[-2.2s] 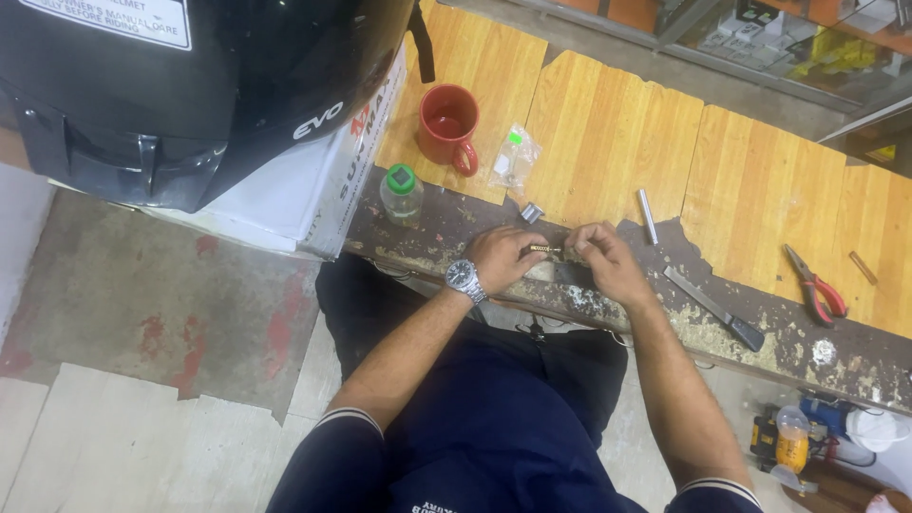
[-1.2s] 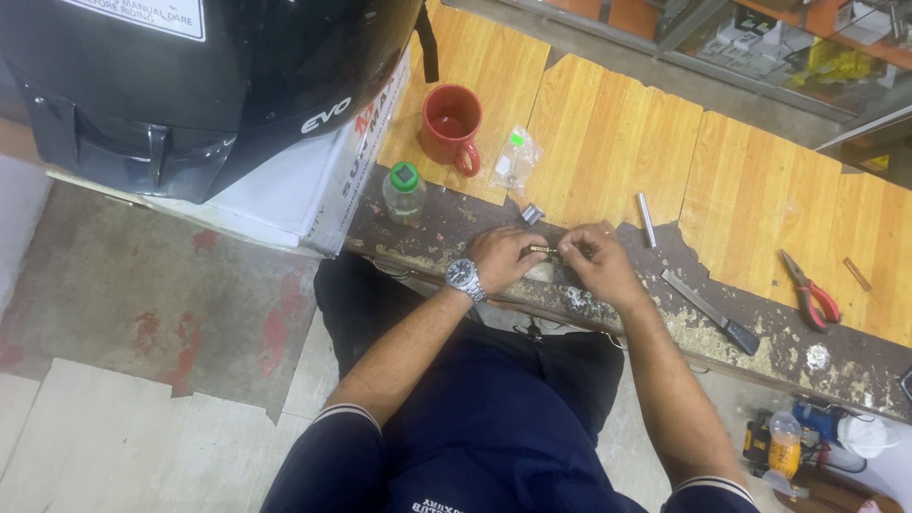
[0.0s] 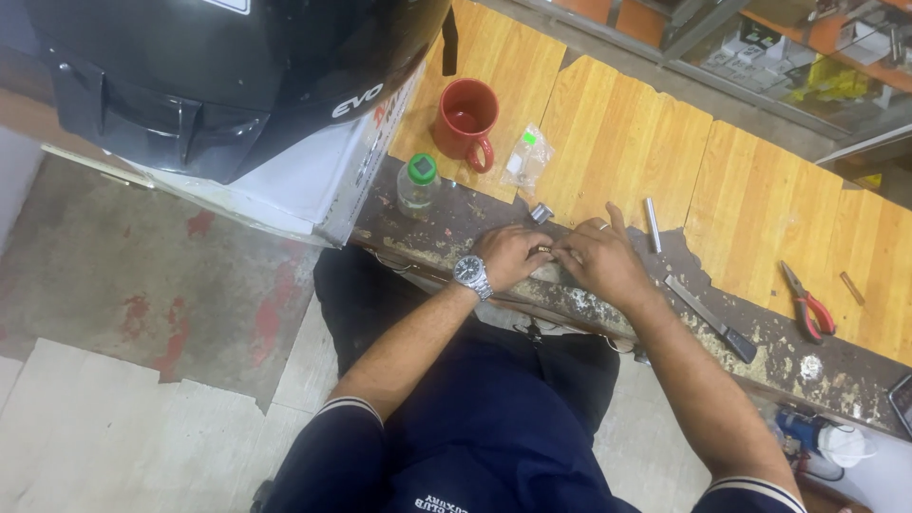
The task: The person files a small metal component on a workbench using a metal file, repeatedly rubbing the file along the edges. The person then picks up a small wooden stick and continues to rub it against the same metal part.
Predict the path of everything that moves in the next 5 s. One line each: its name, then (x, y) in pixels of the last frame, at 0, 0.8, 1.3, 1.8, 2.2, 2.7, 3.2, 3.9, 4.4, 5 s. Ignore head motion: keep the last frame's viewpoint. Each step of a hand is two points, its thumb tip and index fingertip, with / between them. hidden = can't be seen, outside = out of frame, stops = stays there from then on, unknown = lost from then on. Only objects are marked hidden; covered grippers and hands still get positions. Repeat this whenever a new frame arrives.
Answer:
right hand: (556, 256)/(561, 249) (559, 260)/(559, 241) (558, 263)/(556, 249) (597, 233)/(596, 224) (576, 231)/(576, 222) (576, 228)/(577, 223) (575, 230)/(574, 221) (589, 225)/(583, 217) stops

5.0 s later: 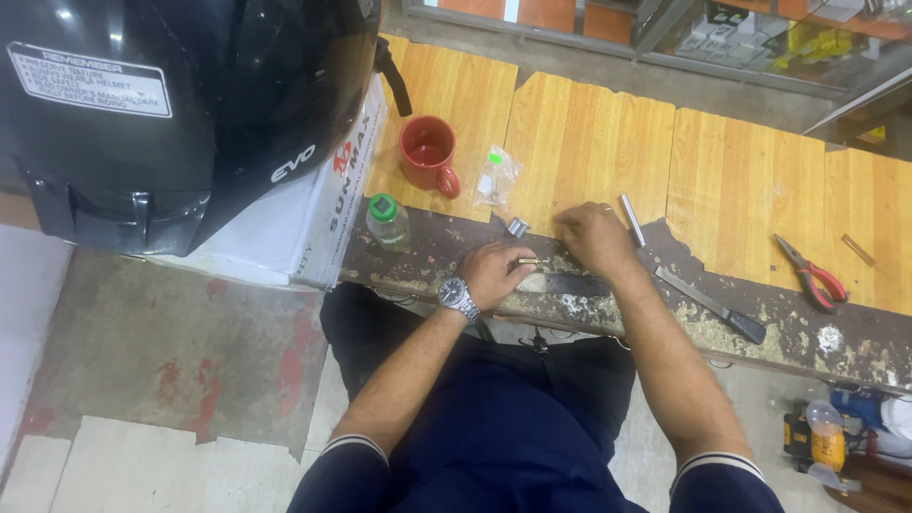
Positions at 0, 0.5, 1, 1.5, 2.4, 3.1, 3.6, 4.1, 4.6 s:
right hand: (562, 232)/(557, 223) (552, 232)/(552, 228) (554, 231)/(560, 228) (569, 242)/(569, 246) (547, 259)/(545, 253) (539, 269)/(539, 260) (542, 268)/(543, 259) (533, 266)/(534, 256) (531, 265)/(534, 263)

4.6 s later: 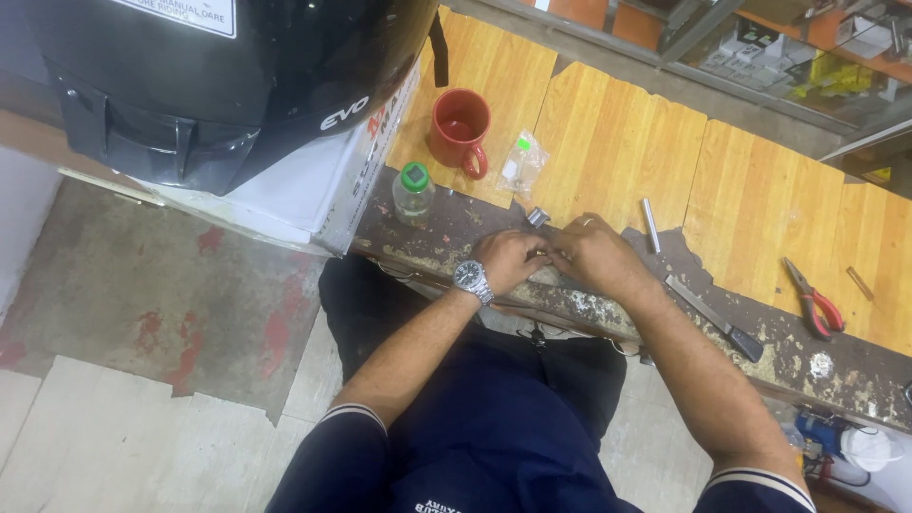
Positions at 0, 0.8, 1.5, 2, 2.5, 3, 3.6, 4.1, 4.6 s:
right hand: (548, 257)/(552, 256) (550, 261)/(554, 254) (555, 251)/(553, 245) (559, 260)/(555, 247) (586, 240)/(584, 230) (581, 228)/(575, 218) (566, 230)/(567, 228) (586, 231)/(580, 232) (542, 255)/(542, 252)

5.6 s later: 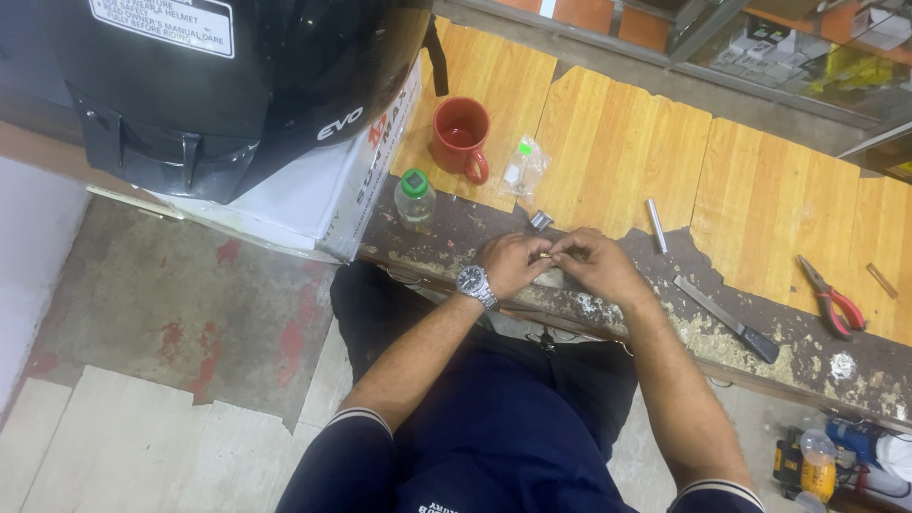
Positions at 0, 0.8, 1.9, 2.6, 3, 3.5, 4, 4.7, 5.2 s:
small silver key: hidden hidden (566, 253) (570, 253) (606, 246) (599, 233) hidden hidden hidden
right hand: (556, 260)/(554, 254) (552, 262)/(552, 245) (565, 265)/(561, 259) (581, 258)/(576, 254) (610, 254)/(609, 251) (598, 241)/(597, 231) (560, 258)/(559, 248) (563, 260)/(557, 258) (568, 265)/(565, 261)

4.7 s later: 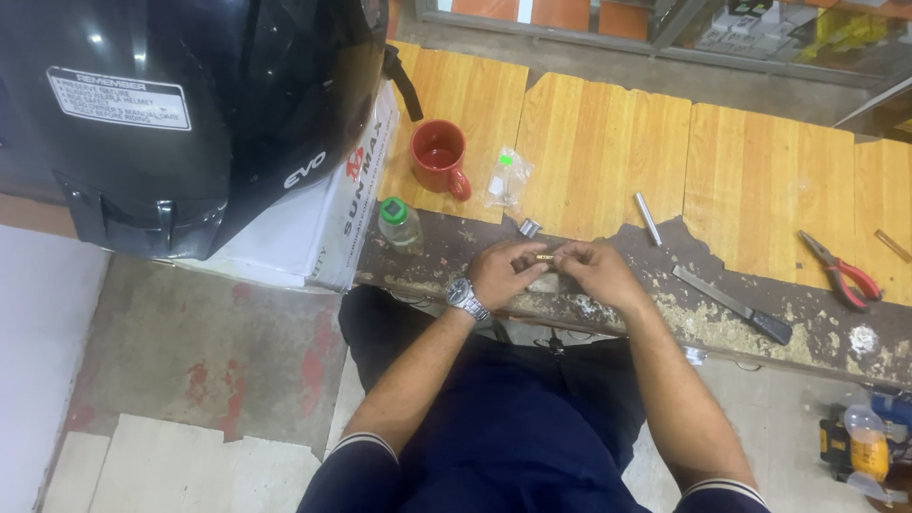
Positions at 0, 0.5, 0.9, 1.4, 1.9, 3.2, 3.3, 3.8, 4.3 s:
right hand: (553, 266)/(548, 264) (560, 270)/(558, 266) (559, 226)/(561, 223) (554, 224)/(559, 224) (563, 225)/(569, 222) (549, 262)/(548, 259) stops

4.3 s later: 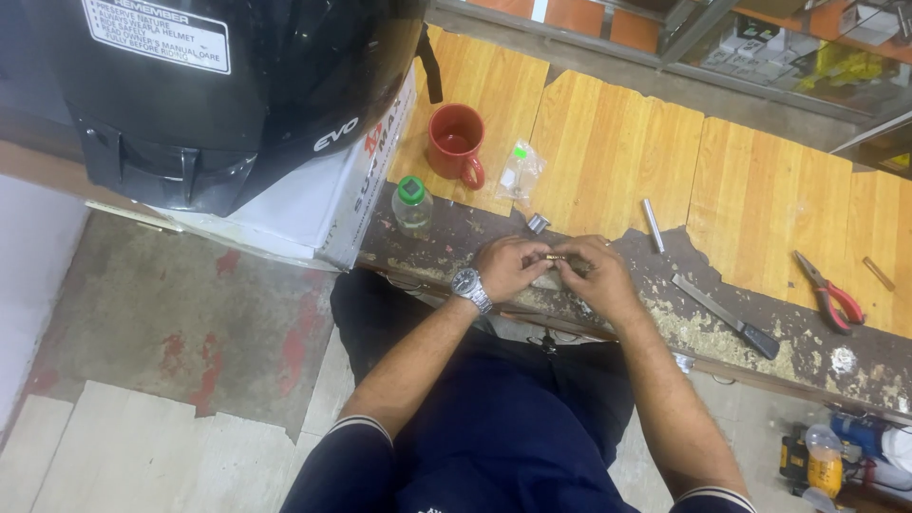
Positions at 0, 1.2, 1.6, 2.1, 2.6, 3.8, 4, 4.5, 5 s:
small silver key: hidden (587, 253) (583, 256) (581, 258) (580, 260) (568, 263) (567, 262) stops
right hand: (557, 264)/(554, 252) (593, 264)/(596, 253) (592, 266)/(582, 247) (597, 267)/(598, 257) (593, 271)/(590, 262) (569, 269)/(567, 261) stops

